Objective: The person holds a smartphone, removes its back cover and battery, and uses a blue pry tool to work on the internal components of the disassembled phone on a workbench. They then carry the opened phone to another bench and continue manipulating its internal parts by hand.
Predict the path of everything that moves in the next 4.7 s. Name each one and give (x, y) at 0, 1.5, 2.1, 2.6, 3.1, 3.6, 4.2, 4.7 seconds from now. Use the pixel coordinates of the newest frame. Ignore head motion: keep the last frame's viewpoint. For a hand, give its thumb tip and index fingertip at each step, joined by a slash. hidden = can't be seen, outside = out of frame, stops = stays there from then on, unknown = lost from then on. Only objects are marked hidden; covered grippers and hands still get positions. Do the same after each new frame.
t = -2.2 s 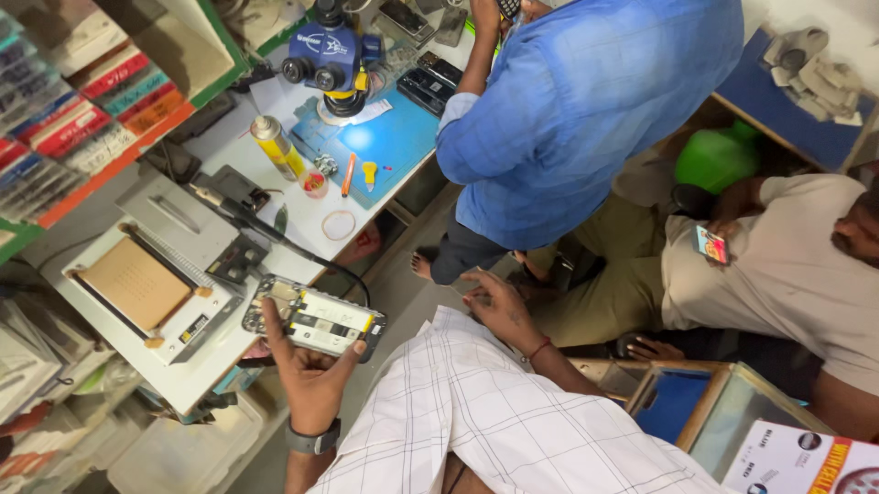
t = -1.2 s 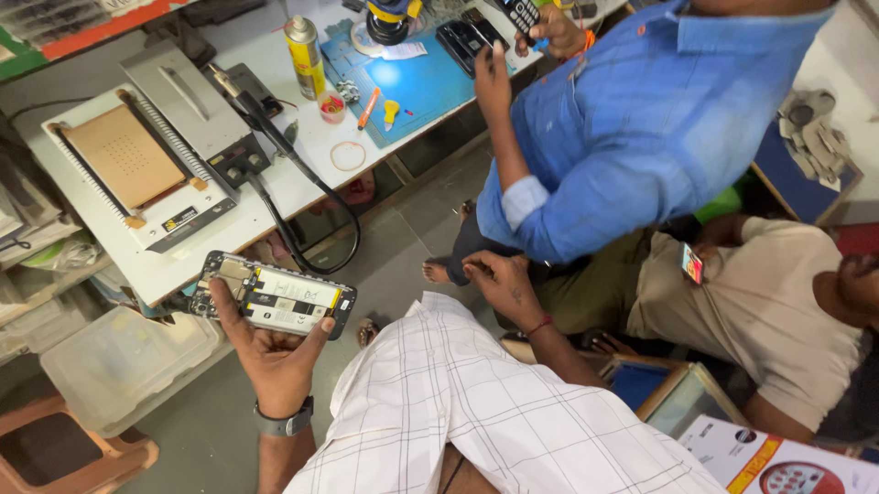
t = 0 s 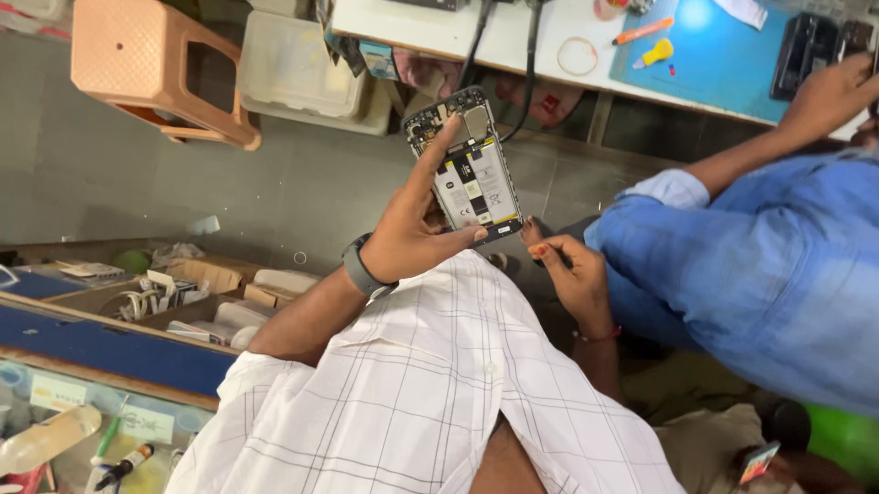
opened smartphone with exposed battery: (464, 167) (351, 186) (380, 304) (573, 166) (797, 5) outside outside outside
left hand: (475, 234)/(446, 120) (357, 237)/(329, 141) (382, 296)/(404, 273) (594, 214)/(595, 146) (774, 73)/outside outside outside outside
right hand: (539, 247)/(537, 249) (692, 440)/(678, 420) (802, 302)/(773, 293) (803, 177)/(782, 179) outside/(878, 155) outside outside outside

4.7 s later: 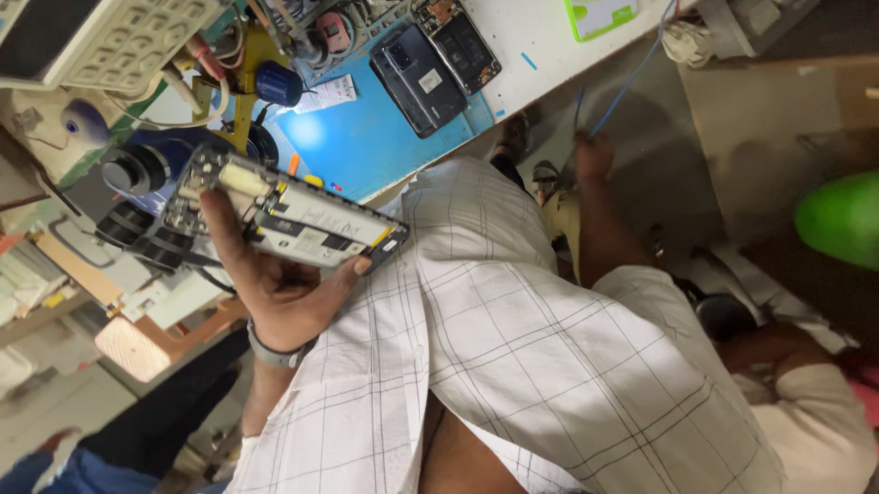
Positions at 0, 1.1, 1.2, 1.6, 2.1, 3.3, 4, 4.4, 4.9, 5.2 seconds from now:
opened smartphone with exposed battery: (286, 213) (318, 184) (313, 187) (282, 185) (264, 185) (395, 188) (493, 172) (526, 165) (526, 205) (559, 184)
blue charging cable: (625, 91) (406, 293) (363, 306) (492, 254) (454, 231) (626, 164) (703, 125) (703, 122) (671, 123) (664, 138)
left hand: (350, 264)/(209, 197) (323, 260)/(249, 92) (319, 257)/(243, 96) (298, 251)/(193, 98) (310, 255)/(150, 111) (445, 235)/(291, 135) (527, 235)/(423, 123) (546, 243)/(440, 148) (538, 292)/(558, 132) (565, 225)/(542, 120)
right hand: (565, 89)/(575, 105) (377, 321)/(398, 294) (335, 337)/(360, 307) (352, 288)/(350, 268) (355, 284)/(359, 276) (492, 263)/(495, 229) (578, 221)/(566, 201) (605, 222)/(590, 206) (599, 234)/(586, 190) (587, 240)/(612, 210)

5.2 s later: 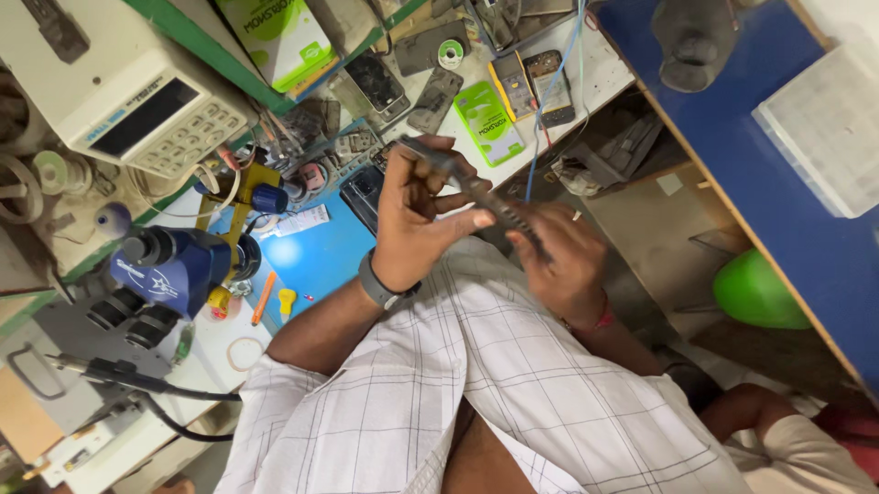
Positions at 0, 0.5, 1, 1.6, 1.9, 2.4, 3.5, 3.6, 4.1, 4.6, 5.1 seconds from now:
opened smartphone with exposed battery: (474, 192) (437, 209) (335, 266) (405, 239) (456, 241) (449, 238) (457, 255) (455, 255) (449, 263) (444, 254) (451, 263)
blue charging cable: (534, 158) (500, 180) (499, 258) (460, 311) (537, 136) (546, 109) (516, 157) (519, 155) (506, 171) (513, 187) (500, 175)
left hand: (485, 218)/(451, 147) (428, 228)/(419, 185) (350, 319)/(333, 207) (394, 230)/(419, 187) (443, 236)/(469, 209) (435, 231)/(465, 207) (439, 250)/(463, 223) (439, 251)/(463, 228) (441, 262)/(460, 236) (434, 254)/(458, 227) (440, 261)/(463, 235)
right hand: (507, 235)/(518, 211) (482, 270)/(481, 244) (413, 321)/(397, 302) (433, 311)/(452, 278) (473, 244)/(483, 227) (463, 227)/(454, 220) (473, 235)/(491, 209) (472, 237)/(492, 212) (467, 243)/(495, 228) (464, 239)/(484, 222) (469, 256)/(473, 245)

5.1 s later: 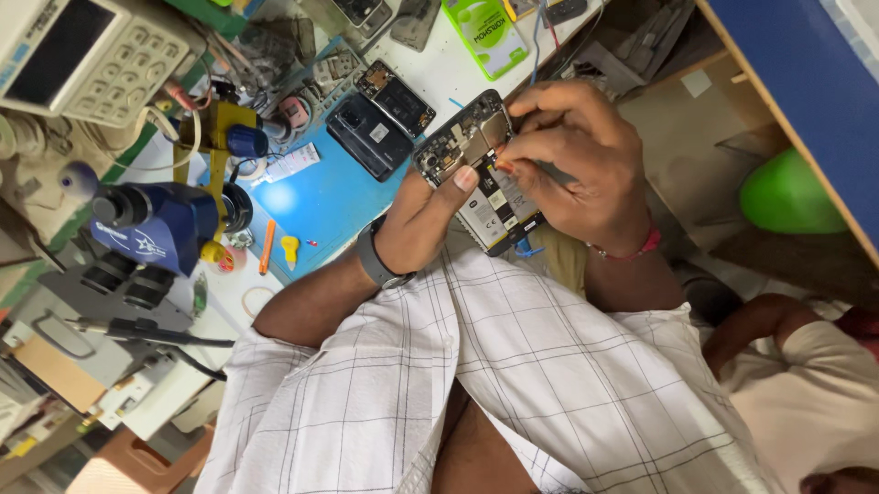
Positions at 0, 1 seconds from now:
opened smartphone with exposed battery: (481, 173) (497, 193)
left hand: (467, 171)/(491, 140) (480, 185)/(519, 157)
right hand: (502, 162)/(508, 147) (509, 190)/(541, 159)

